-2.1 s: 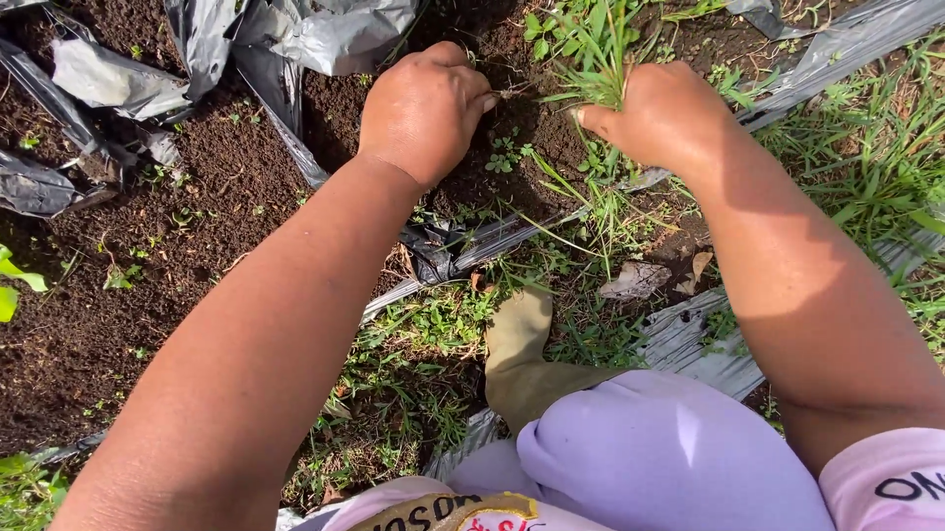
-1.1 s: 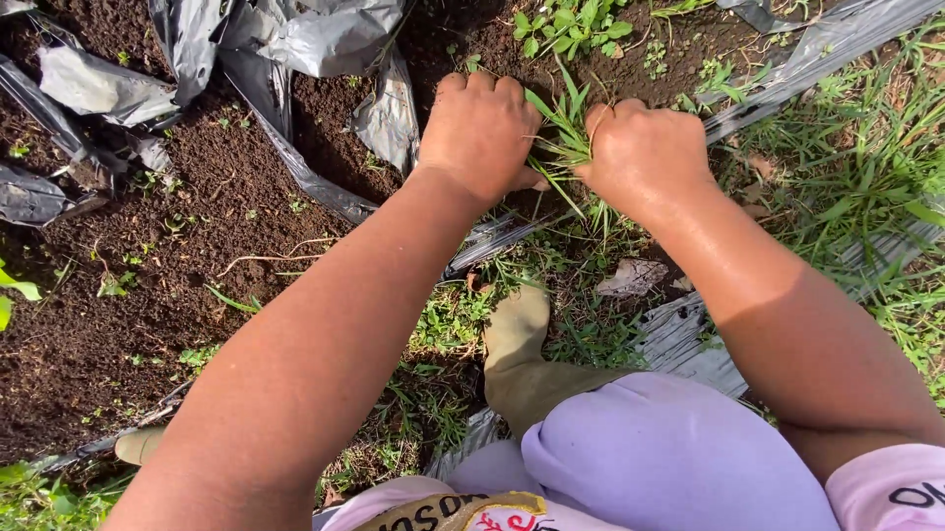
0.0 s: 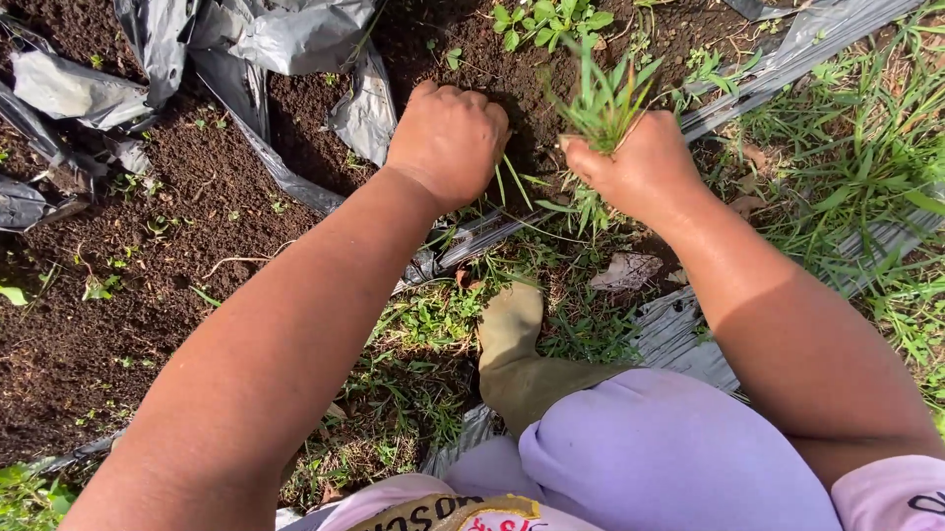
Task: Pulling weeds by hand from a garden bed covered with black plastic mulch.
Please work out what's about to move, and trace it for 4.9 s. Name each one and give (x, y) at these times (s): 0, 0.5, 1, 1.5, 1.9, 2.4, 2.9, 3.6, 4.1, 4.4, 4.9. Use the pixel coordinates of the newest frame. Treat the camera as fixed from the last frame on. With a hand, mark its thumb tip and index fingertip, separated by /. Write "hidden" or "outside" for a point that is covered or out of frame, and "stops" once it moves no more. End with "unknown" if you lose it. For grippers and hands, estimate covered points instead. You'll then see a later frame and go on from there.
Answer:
bunch of long grass weeds: (602, 109) (502, 165) (490, 127) (537, 87) (660, 38) (472, 140) (482, 114) (519, 44) (438, 110) (468, 136) hidden
left hand: (486, 141)/(480, 132) (439, 119)/(409, 151) (345, 113)/(325, 163) (411, 177)/(390, 174) (469, 195)/(456, 189) (462, 206)/(461, 205) (482, 213)/(481, 208) (386, 93)/(369, 129) (420, 161)/(410, 118) (417, 160)/(405, 122) (460, 153)/(450, 118)
right hand: (576, 146)/(586, 155) (512, 191)/(536, 193) (480, 182)/(509, 139) (526, 130)/(537, 170) (578, 76)/(598, 116) (490, 141)/(524, 154) (500, 140)/(533, 145) (485, 79)/(521, 129) (479, 124)/(433, 51) (514, 133)/(523, 121) (717, 134)/(734, 105)

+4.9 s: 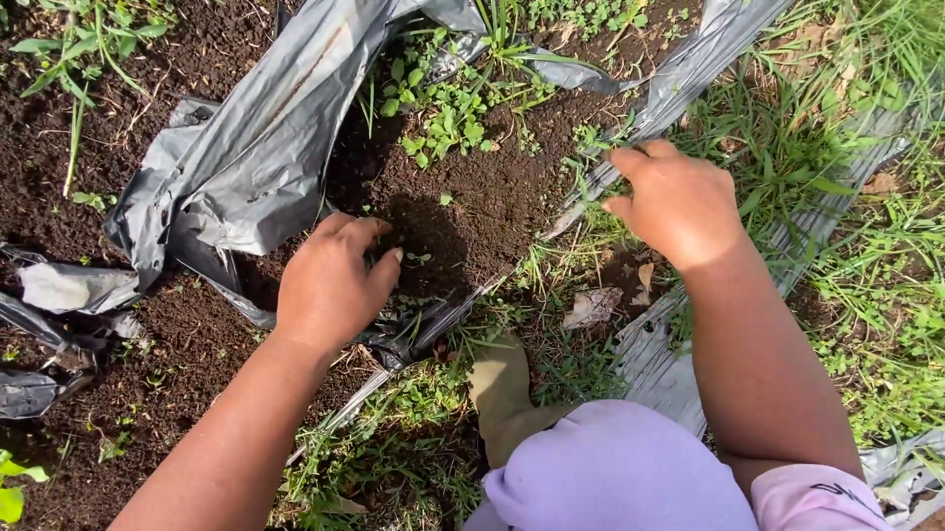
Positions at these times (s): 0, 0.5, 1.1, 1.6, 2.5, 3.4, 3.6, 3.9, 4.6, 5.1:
torn black plastic mulch sheet: (258, 162) (248, 112) (233, 104) (247, 107) (243, 112) (128, 102) (115, 85) (130, 134) stops
tuft of thin grass blades: hidden hidden hidden hidden (365, 74) (300, 87) (358, 65) (415, 158) (399, 127) (406, 119)
bunch of mixed leafy weeds and grass: hidden hidden hidden hidden (382, 56) (379, 59) (491, 28) (513, 71) (489, 87) (504, 66)
left hand: (397, 261)/(385, 234) (323, 215)/(296, 162) (318, 190)/(278, 124) (367, 152)/(347, 123) (351, 86)/(354, 113) (293, 99)/(289, 121) (355, 106)/(343, 122) (423, 192)/(416, 201) (417, 165)/(409, 178) (417, 152)/(408, 158)
right hand: (601, 199)/(610, 171) (397, 142)/(397, 87) (404, 149)/(397, 90) (410, 152)/(389, 94) (383, 52)/(385, 60) (399, 54)/(382, 55) (519, 40)/(503, 33) (529, 108)/(533, 85) (491, 121)/(487, 48) (508, 82)/(499, 66)

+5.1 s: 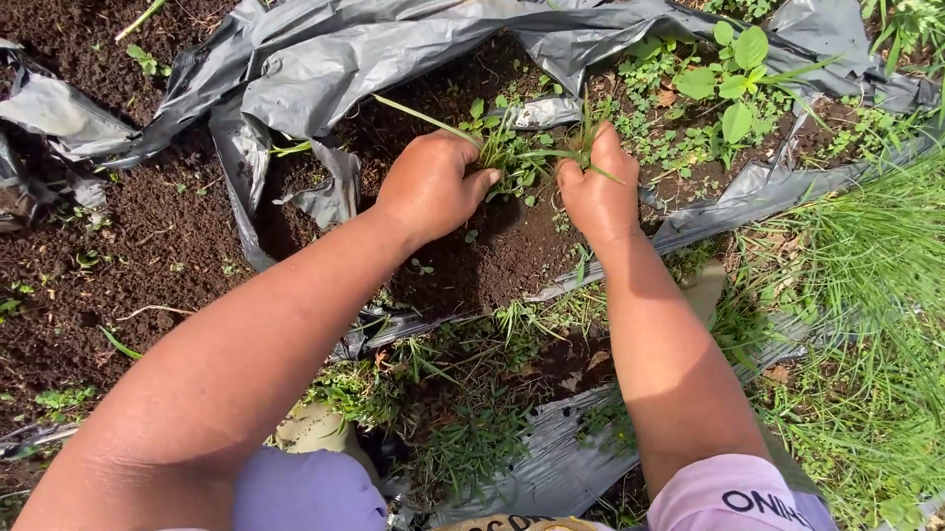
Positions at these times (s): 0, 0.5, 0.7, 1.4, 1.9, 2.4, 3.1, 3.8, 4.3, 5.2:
tuft of thin grass blades: (492, 148) (494, 141) (496, 145) (490, 147) (489, 141) (487, 143) (478, 118) (448, 105) (455, 107) (446, 101)
bunch of mixed leafy weeds and grass: (582, 148) (587, 172) (572, 170) (553, 163) (623, 163) (592, 171) (583, 133) (484, 155) (571, 166) (593, 92)
left hand: (487, 179)/(474, 178) (491, 174)/(477, 176) (490, 178)/(477, 179) (486, 181)/(473, 182) (484, 180)/(467, 184) (484, 176)/(468, 181) (487, 151)/(449, 167) (455, 127)/(438, 115) (461, 131)/(438, 135) (456, 128)/(438, 129)
right hand: (578, 161)/(579, 145) (566, 197)/(597, 151) (558, 195)/(583, 131) (565, 183)/(566, 168) (613, 187)/(621, 157) (557, 181)/(601, 185) (578, 147)/(574, 184) (504, 192)/(510, 155) (563, 190)/(565, 158) (593, 132)/(595, 105)

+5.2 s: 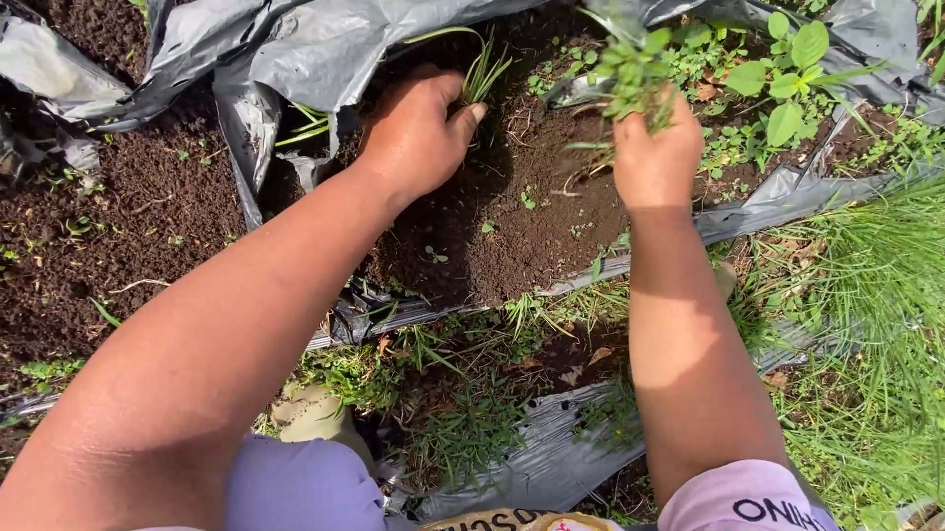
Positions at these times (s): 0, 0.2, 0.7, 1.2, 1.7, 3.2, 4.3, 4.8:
tuft of thin grass blades: (477, 80) (473, 130) (384, 136) (393, 107) (471, 117) hidden hidden hidden
bunch of mixed leafy weeds and grass: (632, 81) (596, 104) (544, 88) (537, 127) (592, 135) (476, 206) (53, 459) hidden
left hand: (485, 110)/(465, 110) (460, 159)/(450, 170) (350, 137)/(354, 116) (359, 146)/(365, 152) (474, 142)/(440, 166) (442, 283)/(493, 131) (78, 466)/(52, 416) (12, 241)/(3, 237)
right hand: (629, 124)/(633, 95) (610, 146)/(612, 116) (538, 100)/(564, 100) (522, 146)/(533, 120) (568, 163)/(572, 135) (510, 237)/(512, 150) (352, 253)/(345, 200) (312, 310)/(297, 273)

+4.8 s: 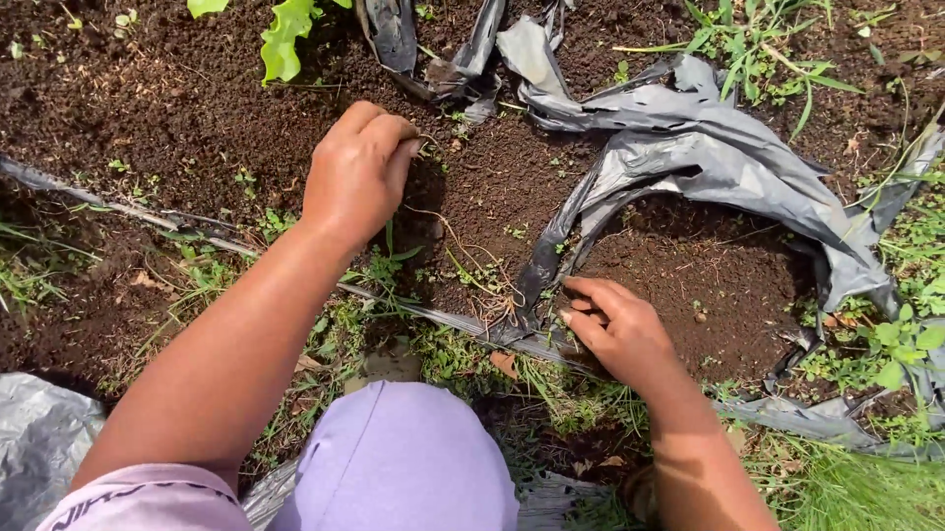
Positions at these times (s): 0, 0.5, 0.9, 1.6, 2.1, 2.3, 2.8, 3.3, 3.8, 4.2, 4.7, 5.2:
torn black plastic mulch sheet: (701, 148) (701, 148) (701, 148) (701, 148) (688, 132) (713, 118) (698, 145) stops
small bunch of weed sprouts: (421, 143) (438, 134) (440, 167) (428, 113) (358, 103) (360, 77) (430, 108) (411, 103) (394, 98) (426, 198) (424, 189) (481, 179)
small weeds with a long green stem: hidden hidden hidden hidden hidden hidden (578, 88) (515, 90) (479, 85) (461, 225) (540, 142) (582, 150)
left hand: (410, 138)/(410, 132) (428, 139)/(432, 128) (432, 176)/(420, 140) (403, 111)/(403, 107) (331, 102)/(337, 102) (351, 85)/(348, 75) (428, 116)/(426, 103) (398, 59)/(382, 74) (361, 109)/(385, 80) (424, 202)/(410, 203) (424, 197)/(424, 190) (482, 189)/(482, 178)
right hand: (568, 316)/(564, 281) (560, 300)/(557, 273) (524, 213)/(523, 196) (518, 186)/(522, 171) (442, 35)/(439, 16) outside (573, 99)/(575, 86) (513, 104)/(520, 86) (485, 95)/(488, 89) (461, 267)/(470, 217) (536, 151)/(548, 114) (581, 151)/(579, 132)

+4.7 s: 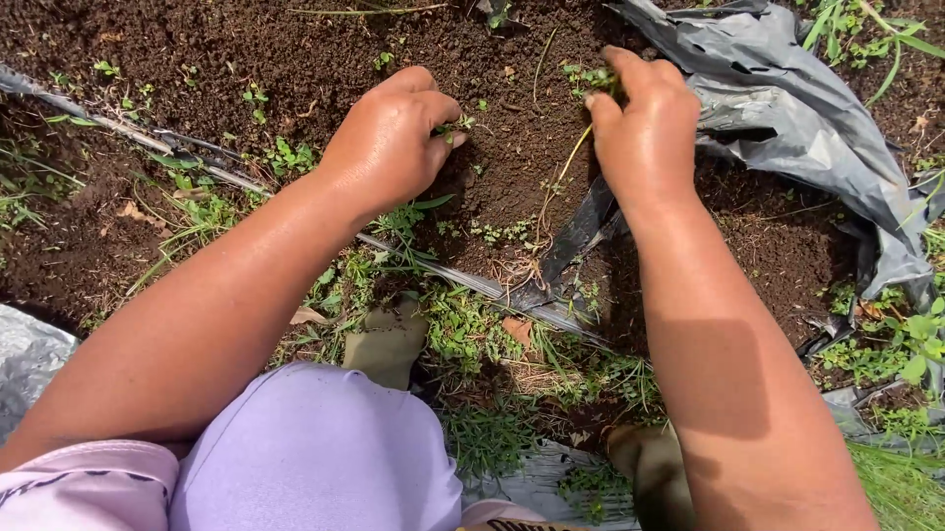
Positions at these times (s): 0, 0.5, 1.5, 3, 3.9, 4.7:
torn black plastic mulch sheet: (775, 96) (775, 96) (775, 96) (766, 102) (701, 139) (701, 139)
small bunch of weed sprouts: (458, 127) (523, 120) (576, 144) hidden hidden hidden
small weeds with a long green stem: (594, 83) (643, 95) (605, 148) hidden hidden hidden
spreading grass weed clump: (864, 21) (864, 21) (864, 21) (864, 21) (864, 21) outside
left hand: (457, 136)/(456, 128) (524, 132)/(524, 119) (583, 194)/(609, 68) (779, 58)/(767, 42) (758, 21)/outside (780, 24)/outside
right hand: (588, 93)/(609, 48) (641, 95)/(642, 73) (624, 177)/(635, 120) (808, 117)/(815, 91) (882, 59)/(896, 40) (794, 32)/outside

